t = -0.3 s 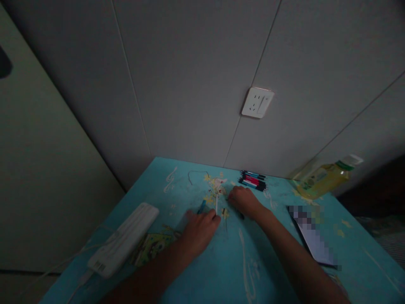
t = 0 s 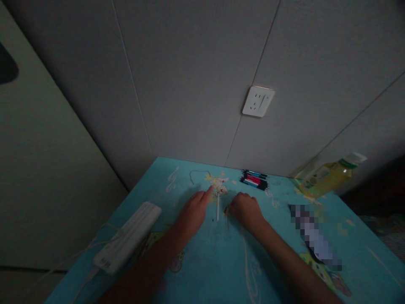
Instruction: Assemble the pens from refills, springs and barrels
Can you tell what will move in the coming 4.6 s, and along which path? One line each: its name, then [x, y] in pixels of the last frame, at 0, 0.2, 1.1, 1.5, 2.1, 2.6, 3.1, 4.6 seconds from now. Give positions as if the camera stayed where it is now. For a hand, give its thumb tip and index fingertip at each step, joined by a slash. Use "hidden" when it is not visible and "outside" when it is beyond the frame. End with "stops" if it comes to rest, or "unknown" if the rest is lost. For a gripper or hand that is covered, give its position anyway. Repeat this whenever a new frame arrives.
red pen barrel: hidden [199, 188] [244, 208] [254, 211] [231, 210] [214, 209] [218, 215] [218, 215]
white pen refill: hidden hidden hidden hidden [196, 179] [206, 189] [218, 199] hidden
left hand: [203, 203]/[214, 189] [202, 190]/[205, 184] [225, 210]/[226, 212] [226, 214]/[227, 208] [202, 187]/[201, 186] [198, 188]/[199, 187] [209, 193]/[210, 190] [216, 201]/[218, 200]
right hand: [234, 204]/[235, 206] [231, 206]/[233, 207] [238, 205]/[234, 198] [239, 206]/[236, 199] [225, 217]/[221, 214] [207, 225]/[204, 222] [225, 214]/[221, 210] [229, 210]/[224, 205]

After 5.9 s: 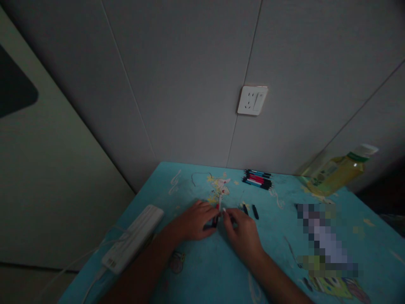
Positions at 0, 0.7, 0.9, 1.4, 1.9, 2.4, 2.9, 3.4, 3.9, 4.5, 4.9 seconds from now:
red pen barrel: [216, 215] [215, 208] [213, 206] [203, 190] [209, 203] [209, 210] [209, 210] [209, 210] [209, 210] [209, 210] [213, 205]
blue pen barrel: [202, 212] [202, 212] [202, 212] [202, 212] hidden hidden hidden [203, 193] [207, 202] [208, 202] [211, 204]
small silver pen tip: [224, 210] [222, 211] [222, 211] [220, 212] [217, 215] [220, 212] [220, 213] [219, 213] [218, 214] stops
left hand: [216, 231]/[221, 219] [207, 214]/[210, 212] [205, 210]/[208, 210] [200, 197]/[207, 194] [211, 219]/[212, 223] [202, 208]/[199, 203] [197, 208]/[199, 205] [196, 203]/[205, 198] [207, 211]/[212, 208] [215, 218]/[213, 211] [213, 216]/[217, 209]
right hand: [227, 215]/[222, 215] [225, 216]/[221, 217] [225, 215]/[221, 216] [223, 218]/[220, 222] [221, 220]/[218, 223] [223, 217]/[220, 219] [224, 217]/[220, 219] [223, 218]/[219, 221] [222, 219]/[220, 221] stops

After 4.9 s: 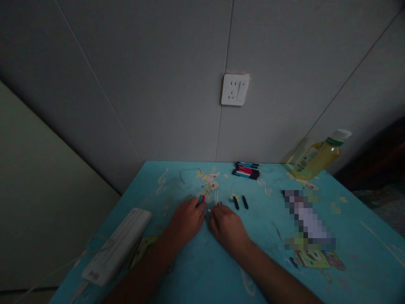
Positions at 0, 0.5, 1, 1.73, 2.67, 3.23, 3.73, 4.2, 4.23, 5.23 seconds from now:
blue pen with black grip: hidden hidden hidden hidden hidden [243, 174] [244, 174] [230, 182] [228, 186] [215, 219]
small silver pen tip: [209, 211] [217, 202] [225, 193] hidden hidden hidden hidden hidden hidden hidden
left hand: [203, 212]/[207, 204] [212, 215]/[215, 209] [213, 219]/[222, 211] [215, 220]/[218, 219] [204, 206]/[211, 205] [197, 187]/[200, 186] [200, 182]/[203, 178] [206, 189]/[208, 177] [209, 193]/[213, 181] [212, 223]/[207, 224]
right hand: [213, 216]/[211, 218] [219, 207]/[217, 210] [229, 198]/[227, 198] [222, 180]/[221, 181] [211, 205]/[213, 206] [252, 181]/[250, 178] [254, 180]/[252, 177] [242, 187]/[240, 184] [239, 190]/[236, 187] [234, 213]/[237, 223]

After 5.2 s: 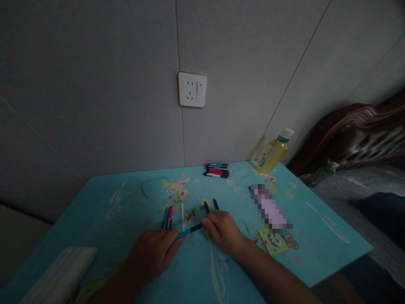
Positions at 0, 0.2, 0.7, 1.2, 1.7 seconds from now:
left hand: [180, 238]/[175, 240] [182, 237]/[176, 241] [179, 237]/[174, 240] [181, 242]/[192, 228] [175, 243]/[190, 232]
right hand: [203, 222]/[208, 232] [203, 223]/[203, 229] [205, 222]/[198, 221] [200, 233]/[194, 230] [197, 241]/[191, 230]

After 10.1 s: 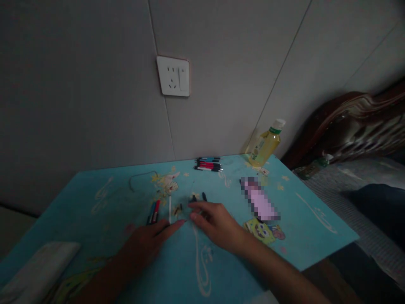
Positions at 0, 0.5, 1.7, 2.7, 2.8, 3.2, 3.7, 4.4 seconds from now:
blue pen with black grip: [171, 225] hidden [163, 214] [171, 226] [172, 226] [170, 226] [172, 224] hidden
black pen grip: hidden hidden [171, 207] [181, 223] [176, 224] [179, 222] [176, 223] [197, 192]
left hand: [160, 233]/[180, 223] [158, 227]/[174, 211] [163, 219]/[166, 216] [171, 230]/[172, 226] [171, 230]/[173, 225] [170, 230]/[171, 226] [170, 230]/[173, 223] [162, 222]/[166, 216]
right hand: [193, 219]/[186, 209] [176, 213]/[172, 210] [194, 207]/[191, 204] [178, 227]/[174, 222] [179, 225]/[176, 224] [177, 229]/[173, 221] [179, 221]/[172, 223] [201, 193]/[200, 191]

